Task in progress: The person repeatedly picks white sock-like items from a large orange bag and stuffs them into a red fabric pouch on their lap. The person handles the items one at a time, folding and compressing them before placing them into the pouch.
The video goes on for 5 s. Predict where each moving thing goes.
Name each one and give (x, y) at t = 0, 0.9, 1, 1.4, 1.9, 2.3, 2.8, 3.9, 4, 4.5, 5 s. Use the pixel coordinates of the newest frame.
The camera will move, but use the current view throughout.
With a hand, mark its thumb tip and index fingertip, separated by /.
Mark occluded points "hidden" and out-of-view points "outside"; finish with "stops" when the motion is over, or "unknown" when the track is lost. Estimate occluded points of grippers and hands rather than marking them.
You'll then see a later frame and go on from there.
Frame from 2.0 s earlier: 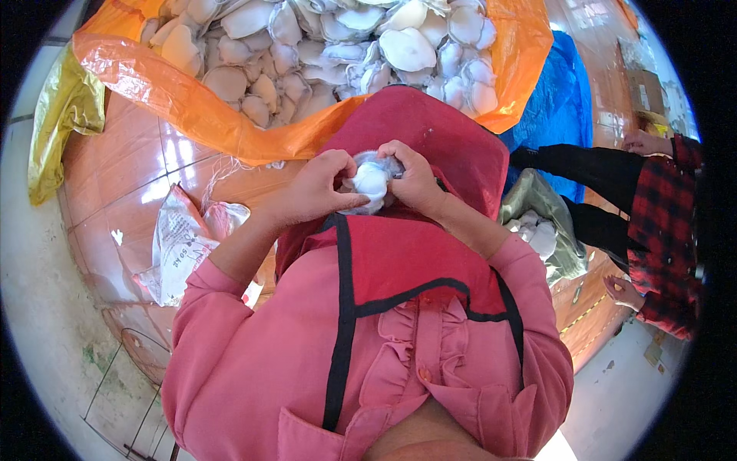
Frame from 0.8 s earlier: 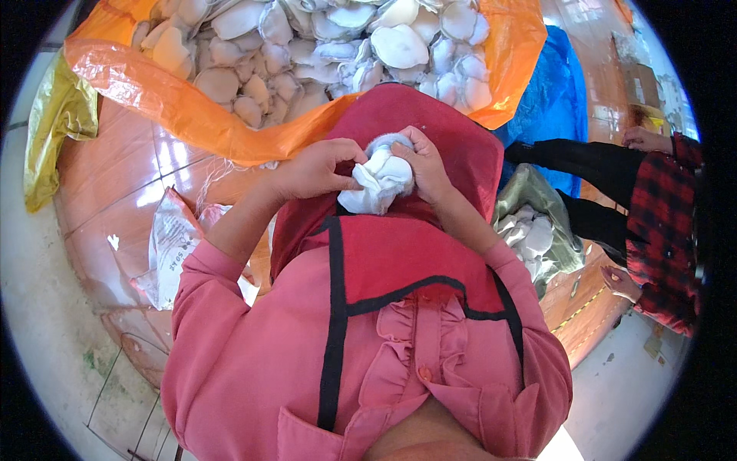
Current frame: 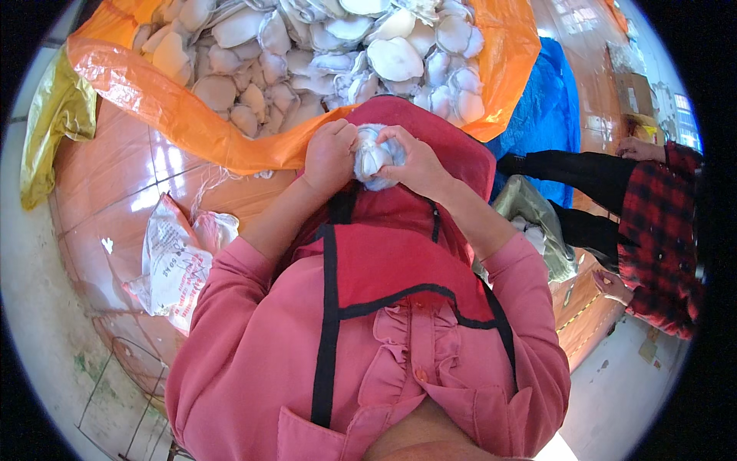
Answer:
grey and white plush doll skin with a face: (375, 159) (375, 147) (376, 146) (381, 150) (388, 171) (386, 166) (390, 170) (381, 154) (382, 152) (360, 152) (367, 145)
left hand: (355, 143)/(349, 143) (365, 150)/(354, 138) (362, 143)/(352, 133) (368, 144)/(361, 135) (373, 177)/(375, 160) (358, 182)/(370, 170) (374, 172)/(377, 163) (373, 153)/(363, 138) (374, 149)/(362, 138) (342, 129)/(336, 121) (362, 136)/(359, 127)
right hand: (378, 172)/(378, 137) (379, 148)/(381, 124) (378, 150)/(382, 126) (389, 130)/(387, 129) (383, 135)/(382, 138) (404, 131)/(395, 137) (398, 134)/(390, 138) (389, 153)/(397, 131) (389, 151)/(396, 130) (365, 156)/(374, 137) (366, 142)/(376, 132)

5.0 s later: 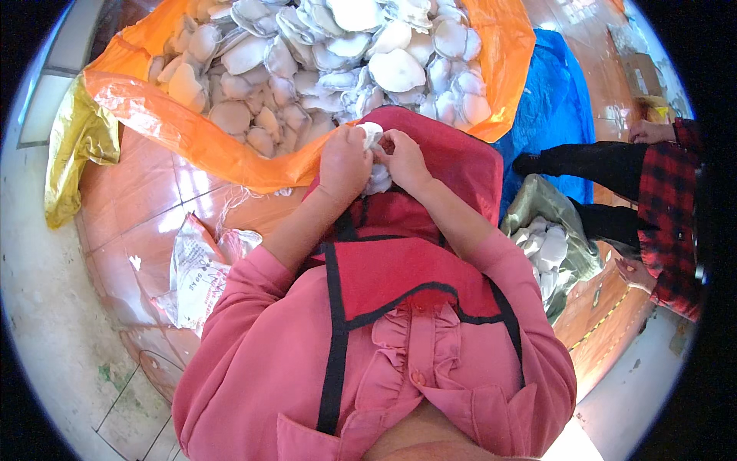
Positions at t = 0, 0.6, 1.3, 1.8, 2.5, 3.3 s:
grey and white plush doll skin with a face: (373, 156) (372, 151) (369, 159) (361, 161) (366, 156) (373, 173)
left hand: (366, 147)/(362, 138) (371, 158)/(368, 149) (356, 165)/(368, 123) (340, 164)/(340, 131) (361, 170)/(346, 149) (353, 183)/(365, 162)
right hand: (372, 153)/(382, 142) (378, 144)/(386, 133) (374, 140)/(383, 123) (390, 150)/(387, 133) (394, 131)/(401, 134) (383, 173)/(373, 174)

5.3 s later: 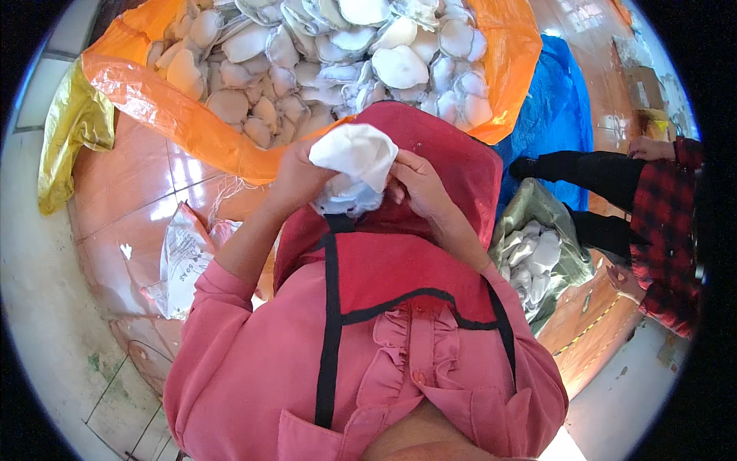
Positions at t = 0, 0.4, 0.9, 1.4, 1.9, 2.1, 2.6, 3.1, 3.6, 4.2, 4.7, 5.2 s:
grey and white plush doll skin with a face: (352, 167) (357, 178) (364, 181) (360, 176) (366, 179) (370, 177) (365, 182) (360, 169) (351, 155) (359, 158) (357, 188) (334, 196)
left hand: (346, 162)/(344, 147) (359, 188)/(355, 176) (362, 189)/(358, 176) (350, 172)/(350, 170) (366, 194)/(366, 180) (376, 189)/(375, 174) (357, 175)/(357, 163) (349, 156)/(337, 143) (339, 136)/(329, 117) (342, 152)/(330, 116) (344, 172)/(337, 137) (319, 192)/(329, 174)
right hand: (389, 166)/(371, 158) (364, 182)/(358, 154) (378, 168)/(374, 155) (368, 173)/(367, 154) (374, 167)/(384, 155) (381, 161)/(389, 154) (404, 165)/(404, 160) (388, 163)/(385, 150) (390, 149)/(397, 123) (380, 141)/(377, 120) (367, 164)/(369, 145) (354, 196)/(340, 188)

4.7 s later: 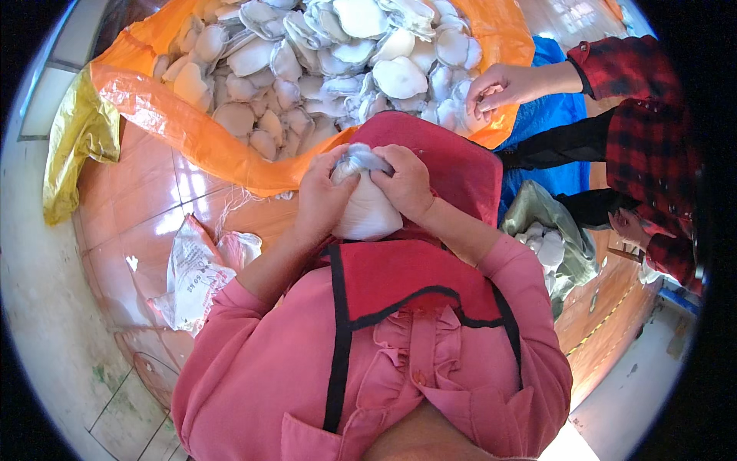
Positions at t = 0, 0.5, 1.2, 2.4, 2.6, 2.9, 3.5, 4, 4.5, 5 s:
grey and white plush doll skin with a face: (364, 194) (342, 202) (439, 181) (518, 296) (526, 303) (527, 309) hidden hidden hidden hidden
left hand: (352, 179)/(344, 146) (328, 199)/(337, 182) (421, 191)/(413, 162) (481, 229)/(485, 223) (468, 198)/(473, 191) (379, 106)/(382, 99) (261, 128)/(259, 121) (313, 165)/(320, 159) (286, 155)/(284, 159) (267, 147)/(271, 150)
right hand: (373, 171)/(375, 153) (362, 202)/(347, 194) (446, 185)/(442, 160) (535, 300)/(528, 299) (525, 295)/(521, 302) (470, 268)/(473, 263) (445, 273)/(443, 272) (470, 277)/(470, 276) (530, 230)/(530, 229) (559, 153)/(560, 151)

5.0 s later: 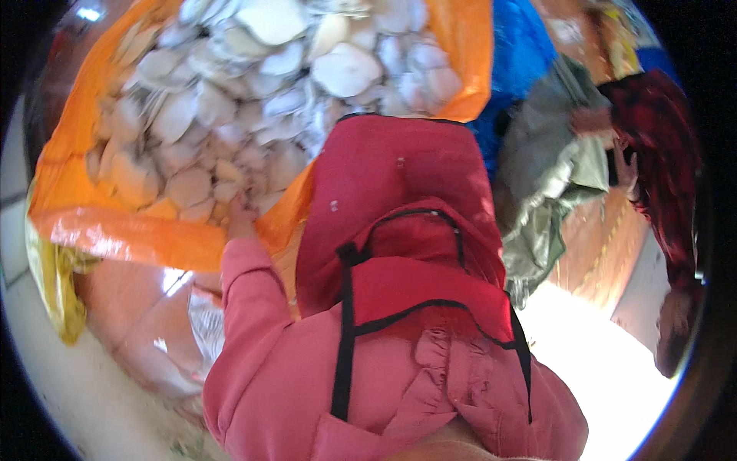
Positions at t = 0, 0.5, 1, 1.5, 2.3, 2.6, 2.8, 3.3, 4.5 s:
white inside-out plush doll skin: hidden (223, 194) (215, 191) (231, 159) (249, 142) (259, 150) (260, 152) (253, 164) (309, 180)
left hand: (234, 189)/(239, 189) (224, 199)/(227, 198) (208, 198)/(216, 194) (218, 175)/(209, 172) (233, 174)/(205, 160) (258, 175)/(219, 170) (256, 182)/(217, 177) (257, 187)/(210, 188) (268, 189)/(296, 166)
right hand: (547, 105)/(546, 100) (556, 73)/(555, 69) (566, 110)/(563, 106) (507, 227)/(504, 222) (329, 158)/(318, 132) (308, 177)/(300, 150) (301, 162)/(298, 142) (297, 168)/(295, 158) (357, 180)/(358, 135)

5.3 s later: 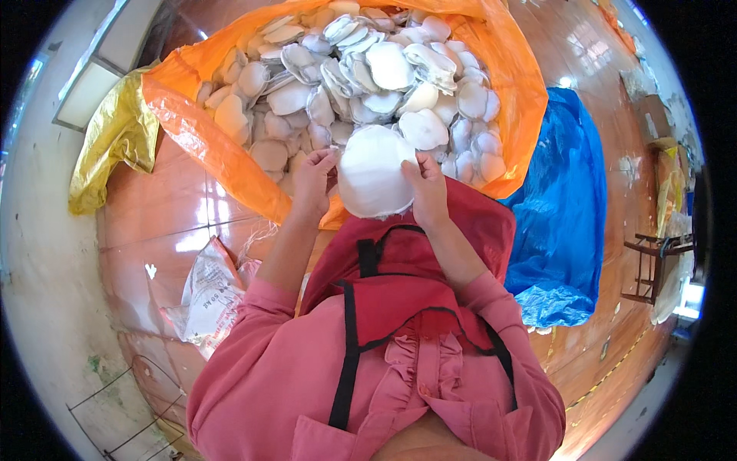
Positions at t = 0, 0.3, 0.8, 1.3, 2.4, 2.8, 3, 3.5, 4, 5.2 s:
white inside-out plush doll skin: (375, 172) (388, 175) (393, 213) (423, 238) (428, 254) (425, 212) (436, 221) (427, 235) (403, 226) (407, 253)
left hand: (334, 152)/(335, 150) (313, 146)/(309, 138) (354, 166)/(374, 165) (406, 209)/(413, 202) (412, 257)/(430, 236) (412, 226)/(418, 198) (424, 246)/(427, 215) (429, 256)/(443, 217) (411, 210)/(411, 201) (393, 276)/(412, 255)
right hand: (405, 163)/(405, 157) (427, 163)/(423, 155) (415, 170)/(400, 171) (422, 212)/(415, 204) (422, 214)/(422, 215) (462, 213)/(440, 196) (468, 210)/(444, 195) (448, 219)/(429, 204) (431, 228)/(430, 218) (438, 228)/(420, 223)

